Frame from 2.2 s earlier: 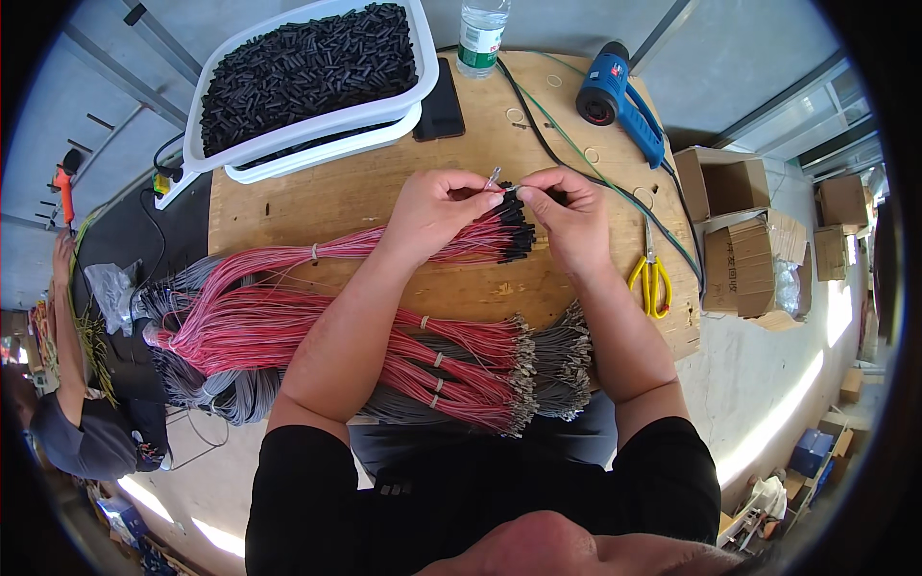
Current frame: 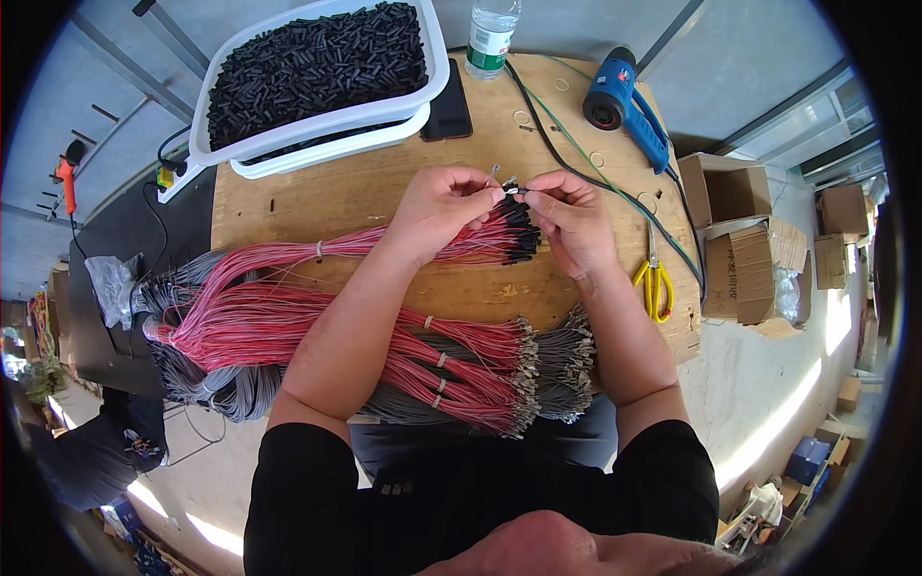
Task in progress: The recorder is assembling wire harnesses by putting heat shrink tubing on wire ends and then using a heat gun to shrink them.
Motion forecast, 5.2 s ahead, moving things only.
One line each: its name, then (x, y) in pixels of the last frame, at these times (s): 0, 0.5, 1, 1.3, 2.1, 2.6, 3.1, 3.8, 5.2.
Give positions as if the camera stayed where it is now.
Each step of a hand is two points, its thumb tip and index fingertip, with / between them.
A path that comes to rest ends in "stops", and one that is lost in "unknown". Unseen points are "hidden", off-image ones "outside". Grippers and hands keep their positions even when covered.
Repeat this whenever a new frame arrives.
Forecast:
handful of black heat shrink tubes: hidden hidden hidden hidden (559, 220) (557, 222) (555, 223) (574, 204) hidden
right hand: (530, 195)/(529, 185) (530, 194)/(528, 183) (528, 198)/(524, 186) (537, 190)/(536, 180) (542, 185)/(532, 187) (540, 189)/(527, 190) (540, 193)/(527, 192) (566, 172)/(559, 161) (532, 194)/(533, 183)

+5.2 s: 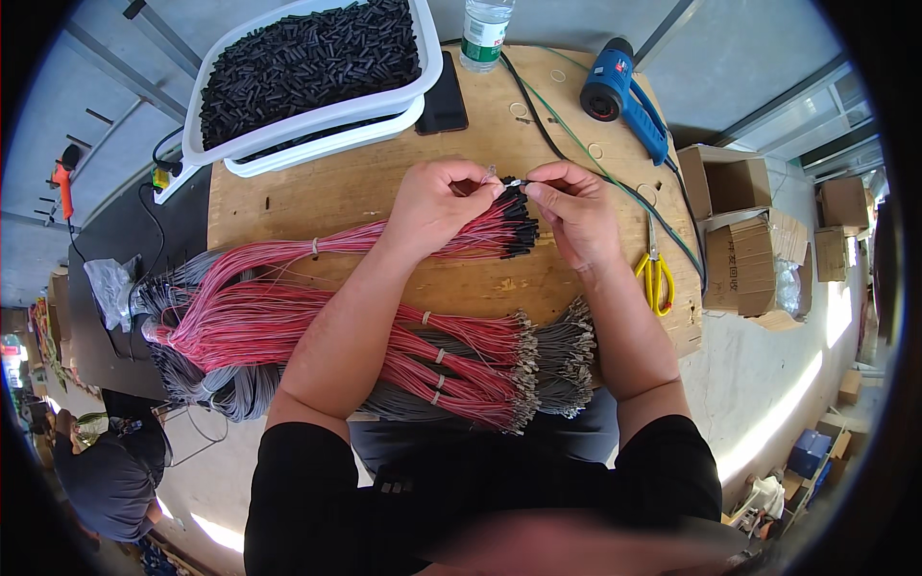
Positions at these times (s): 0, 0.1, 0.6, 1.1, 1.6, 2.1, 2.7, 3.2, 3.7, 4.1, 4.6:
handful of black heat shrink tubes: hidden hidden hidden hidden hidden (558, 207) (554, 213) (554, 214) (554, 216) (572, 192) (573, 185)
right hand: (530, 187)/(531, 176) (530, 188)/(530, 175) (532, 191)/(529, 177) (530, 193)/(526, 181) (530, 196)/(526, 183) (550, 173)/(530, 176) (541, 178)/(526, 182) (541, 180)/(526, 183) (536, 183)/(522, 184) (566, 160)/(555, 156) (569, 166)/(564, 151)

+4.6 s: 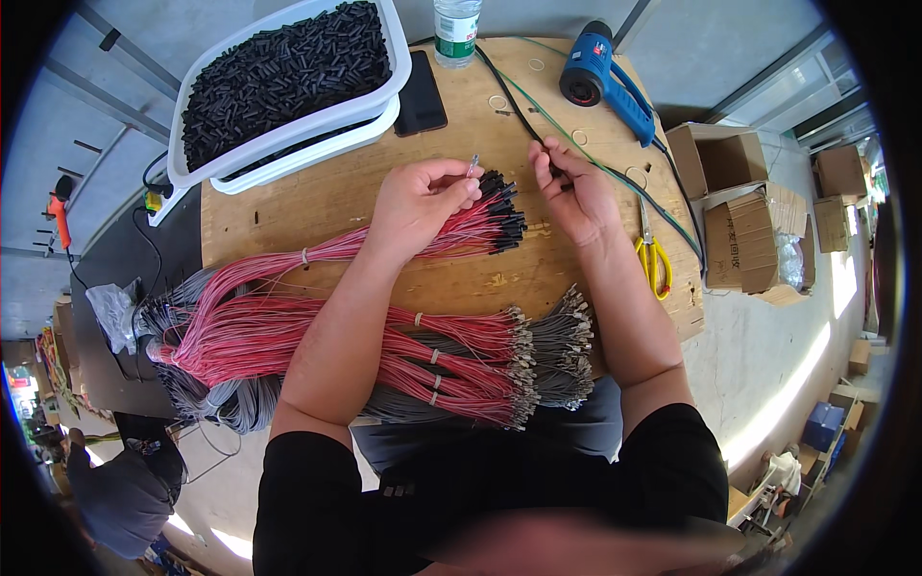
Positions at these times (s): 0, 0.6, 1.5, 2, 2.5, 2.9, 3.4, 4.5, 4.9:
handful of black heat shrink tubes: (559, 174) (582, 174) hidden hidden hidden hidden hidden hidden hidden
right hand: (553, 155)/(547, 140) (573, 134)/(556, 124) (606, 112)/(626, 95) (607, 114)/(624, 92) stops

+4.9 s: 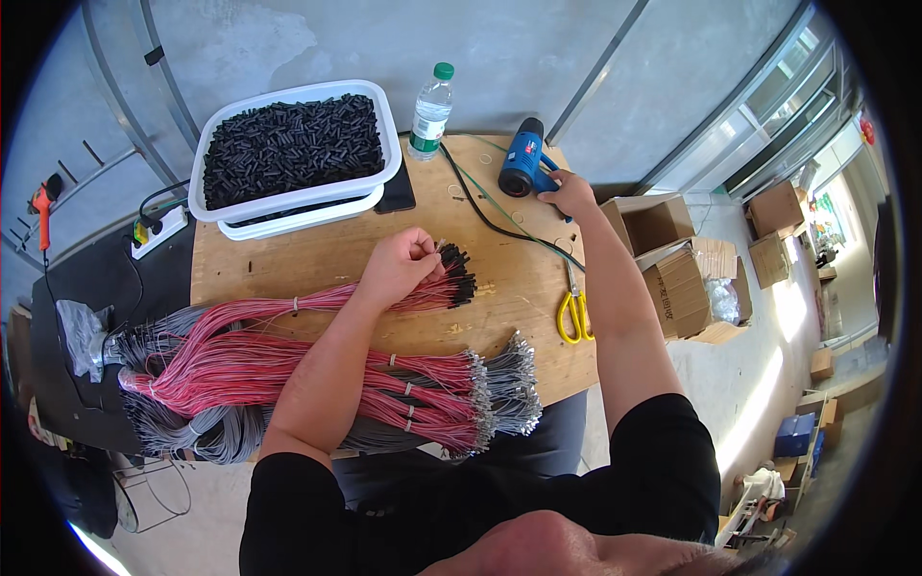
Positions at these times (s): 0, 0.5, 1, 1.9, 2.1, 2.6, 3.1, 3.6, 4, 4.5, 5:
right hand: (539, 198)/(550, 177) (540, 199)/(551, 179) (540, 200)/(550, 178) (539, 200)/(546, 180) (542, 182)/(549, 174) (471, 233)/(465, 232) (456, 250)/(452, 248) (465, 249)/(454, 240) stops

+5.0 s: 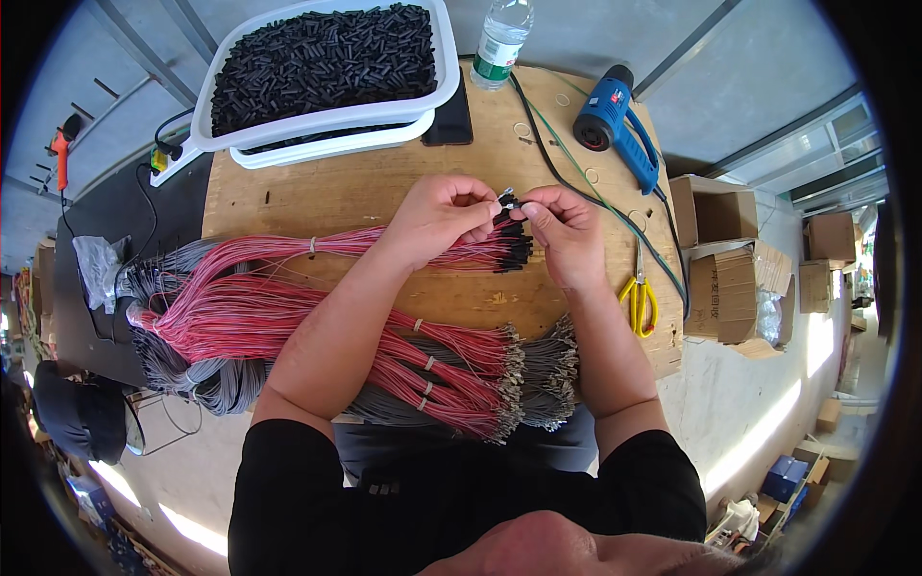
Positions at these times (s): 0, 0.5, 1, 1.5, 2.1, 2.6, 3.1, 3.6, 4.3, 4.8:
handful of black heat shrink tubes: hidden hidden (555, 232) (561, 225) (569, 216) hidden hidden hidden hidden hidden
right hand: (526, 208)/(522, 198) (526, 207)/(522, 200) (544, 197)/(535, 196) (535, 203)/(527, 202) (559, 190)/(550, 188) (570, 183)/(567, 173) (560, 184)/(554, 176) (534, 206)/(532, 197) stops

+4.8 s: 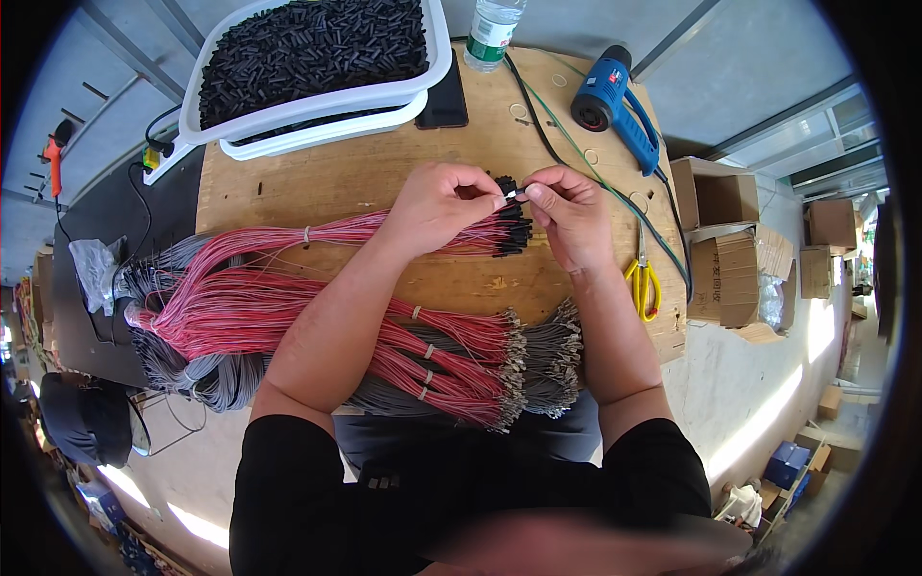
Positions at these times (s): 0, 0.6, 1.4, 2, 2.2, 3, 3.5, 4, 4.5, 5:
blue heat gun: (608, 95) (608, 95) (608, 95) (608, 95) (608, 95) (608, 95) (608, 95) (612, 93) (665, 71) hidden
red wire bundle with black-sleeved ends: (351, 230) (352, 229) (352, 230) (352, 230) (352, 230) (356, 228) (361, 227) (350, 231) (329, 236) (334, 232)
handful of black heat shrink tubes: hidden hidden hidden (550, 219) (548, 219) (590, 123) hidden hidden hidden hidden
left hand: (496, 201)/(496, 200) (499, 204)/(498, 201) (495, 203)/(494, 200) (495, 206)/(495, 201) (495, 206)/(494, 202) (491, 187)/(489, 180) (488, 179)/(487, 174) (482, 177)/(480, 174) (450, 166)/(450, 162) (471, 156)/(471, 139)
right hand: (531, 187)/(527, 181) (530, 187)/(527, 184) (536, 182)/(527, 184) (533, 188)/(521, 188) (530, 190)/(519, 190) (604, 95)/(589, 91) (574, 1)/outside (608, 139)/(619, 119) (649, 126)/(670, 107) unknown

